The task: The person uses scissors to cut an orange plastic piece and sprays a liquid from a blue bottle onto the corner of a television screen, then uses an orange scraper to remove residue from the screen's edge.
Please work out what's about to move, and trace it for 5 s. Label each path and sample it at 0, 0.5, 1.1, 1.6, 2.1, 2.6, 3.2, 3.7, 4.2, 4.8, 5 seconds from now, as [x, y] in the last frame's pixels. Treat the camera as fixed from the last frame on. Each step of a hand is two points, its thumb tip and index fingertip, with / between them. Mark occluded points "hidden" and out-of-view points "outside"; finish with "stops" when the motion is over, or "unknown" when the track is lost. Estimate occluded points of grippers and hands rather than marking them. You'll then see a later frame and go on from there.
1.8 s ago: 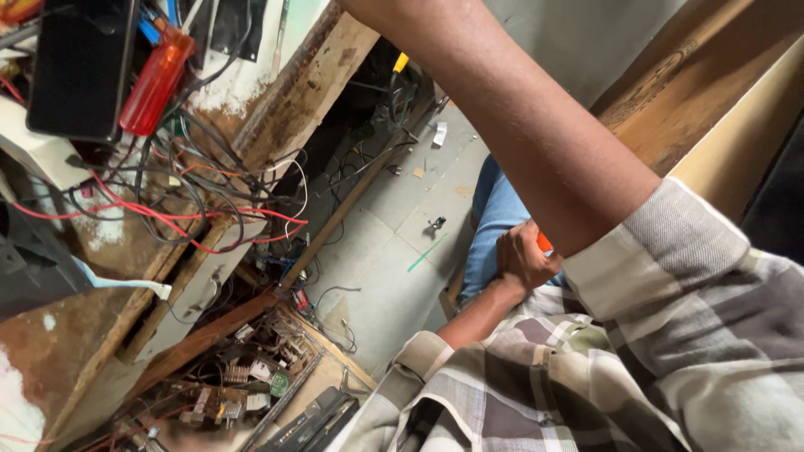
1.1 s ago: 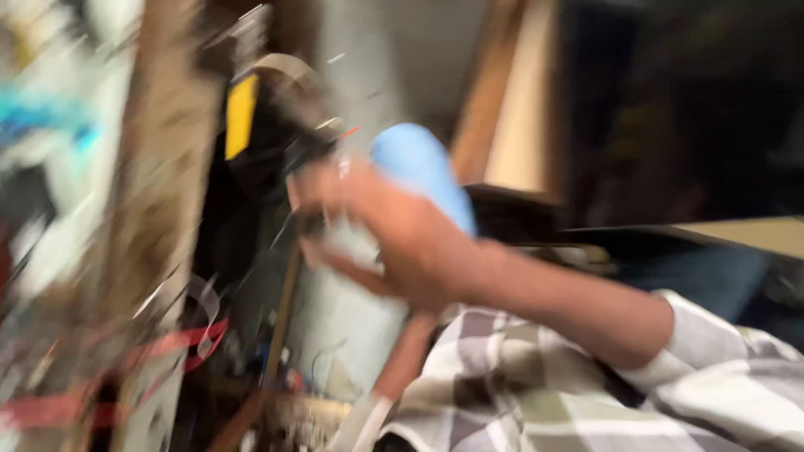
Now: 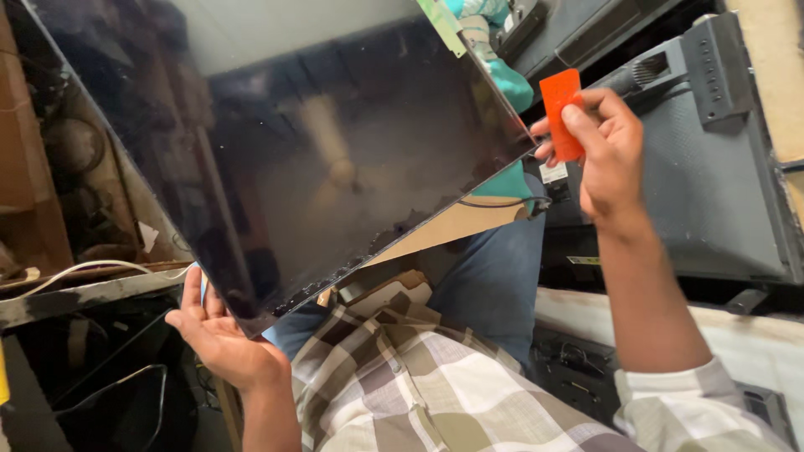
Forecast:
orange plastic scraper: [564, 114] [563, 83] [518, 161] [509, 126] [500, 123] [500, 123] hidden hidden [574, 143] [590, 159] [596, 158]
black television screen panel: [276, 113] [304, 113] [272, 142] [278, 161] [275, 177] [277, 181] [398, 182] [382, 185] [382, 186] [351, 181] [336, 177]
left hand: [168, 318]/[198, 263] [139, 295]/[198, 243] [66, 287]/[138, 252] [170, 297]/[182, 288] [259, 301]/[240, 305] [256, 304]/[236, 305] [266, 326]/[200, 290] [261, 351]/[236, 279] [297, 356]/[306, 255] [349, 338]/[358, 229] [377, 347]/[395, 239]
right hand: [574, 106]/[568, 100] [564, 80]/[561, 76] [524, 155]/[518, 150] [505, 125]/[504, 123] [497, 118]/[497, 121] [496, 119]/[497, 118] [511, 146]/[516, 151] unknown

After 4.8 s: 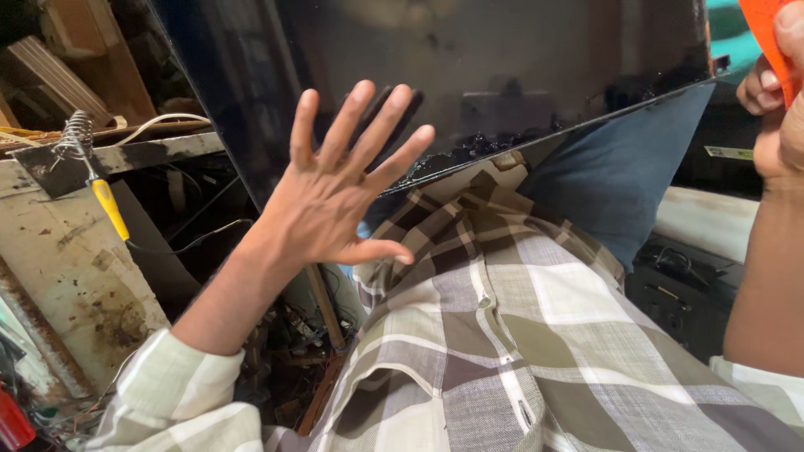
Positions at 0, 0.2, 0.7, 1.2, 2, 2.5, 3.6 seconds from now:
orange plastic scraper: [771, 38] [789, 37] outside [796, 32] outside outside outside
black television screen panel: [421, 69] [405, 63] [385, 19] outside outside [388, 2] [348, 69]
left hand: [416, 272]/[428, 137] [447, 284]/[476, 153] [510, 264]/[546, 122] [576, 237]/[604, 85] [708, 201]/[725, 36] [492, 253]/[492, 204] [354, 226]/[341, 201]
right hand: [787, 43]/[772, 97] outside/[796, 79] outside outside/[798, 32] outside outside outside

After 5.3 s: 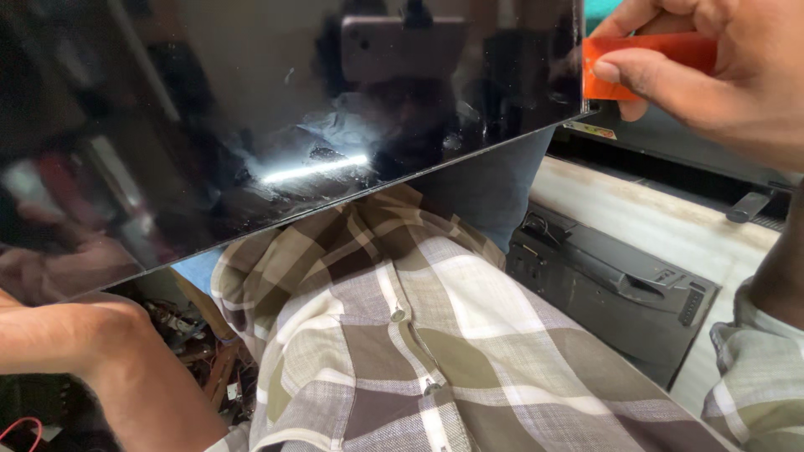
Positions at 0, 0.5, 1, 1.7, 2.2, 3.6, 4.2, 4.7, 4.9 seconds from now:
orange plastic scraper: [644, 65] [653, 88] [663, 98] [670, 92] [684, 97] [671, 102] [660, 105] [654, 100] [662, 98]
black television screen panel: hidden hidden [284, 98] [288, 106] [300, 108] [305, 109] [297, 107] [297, 98] [302, 100]
right hand: [614, 55]/[611, 33] [617, 81]/[626, 66] [631, 91]/[633, 82] [623, 111]/[623, 123] [640, 114]/[635, 124] [638, 111]/[636, 137] [636, 113]/[622, 133] [639, 112]/[617, 135] [641, 110]/[625, 137]

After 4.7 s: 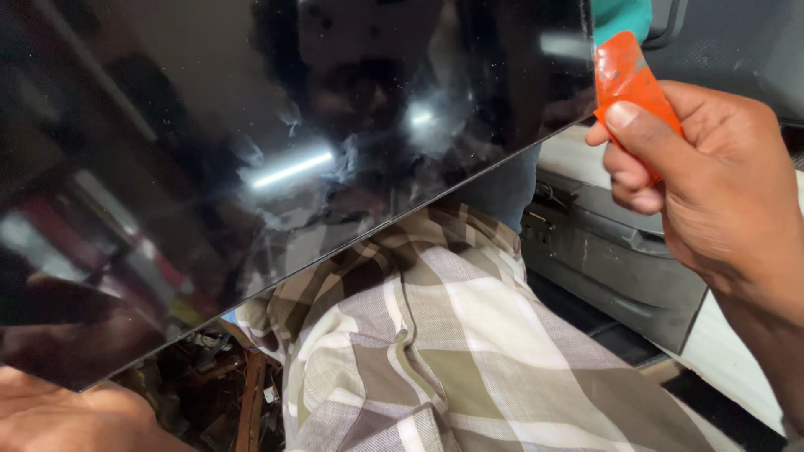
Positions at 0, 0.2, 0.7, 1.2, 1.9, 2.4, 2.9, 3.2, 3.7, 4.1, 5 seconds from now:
orange plastic scraper: [636, 98] [646, 93] [627, 143] [522, 221] [423, 280] [376, 327] [371, 343] [376, 344] [420, 343] [520, 274] [520, 267]
black television screen panel: [270, 126] [275, 127] [287, 131] [264, 163] [226, 240] [240, 262] [260, 275] [270, 278] [306, 217] [310, 159] [329, 155]
right hand: [620, 114]/[600, 138] [622, 110]/[609, 138] [595, 148]/[586, 175] [495, 225]/[487, 247] [387, 280]/[386, 302] [350, 329]/[351, 345] [345, 348]/[348, 359] [352, 349]/[351, 364] [407, 330]/[400, 349] [502, 270]/[488, 289] [502, 262]/[485, 276]

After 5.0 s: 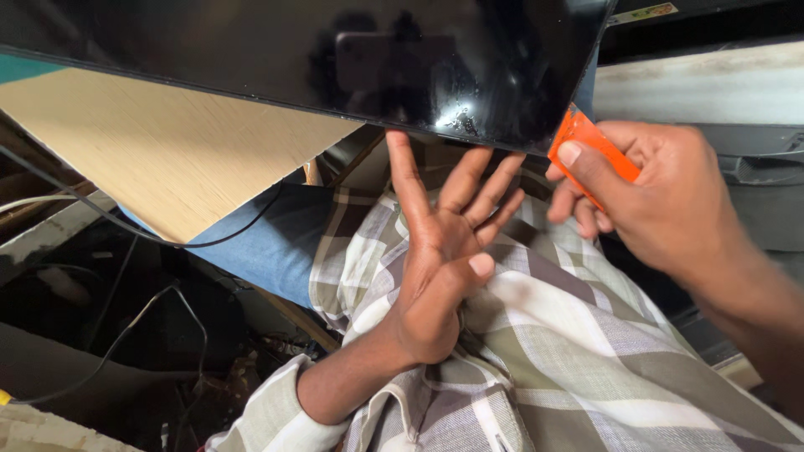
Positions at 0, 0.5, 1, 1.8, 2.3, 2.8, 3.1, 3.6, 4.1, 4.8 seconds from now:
orange plastic scraper: [590, 151] [590, 144] [591, 141] [595, 166] [573, 155] [573, 153] [583, 138] [618, 68] [625, 51] [617, 75]
black television screen panel: [358, 44] [360, 43] [357, 37] [335, 11] outside outside outside outside [326, 1] [332, 9]
left hand: [479, 256]/[388, 137] [310, 133]/[267, 82] [351, 124]/[260, 82] [333, 135]/[277, 91] [495, 147]/[510, 152] [515, 153]/[526, 151] [516, 156]/[526, 153] [511, 153]/[523, 149] [511, 153]/[522, 149] [518, 155]/[526, 152]
right hand: [568, 148]/[550, 172] [566, 159]/[558, 186] [571, 159]/[563, 190] [575, 143]/[565, 176] [563, 125]/[556, 170] [561, 125]/[553, 167] [566, 108]/[563, 148] [597, 77]/[588, 82] [609, 42]/[596, 60] [590, 64]/[584, 87]

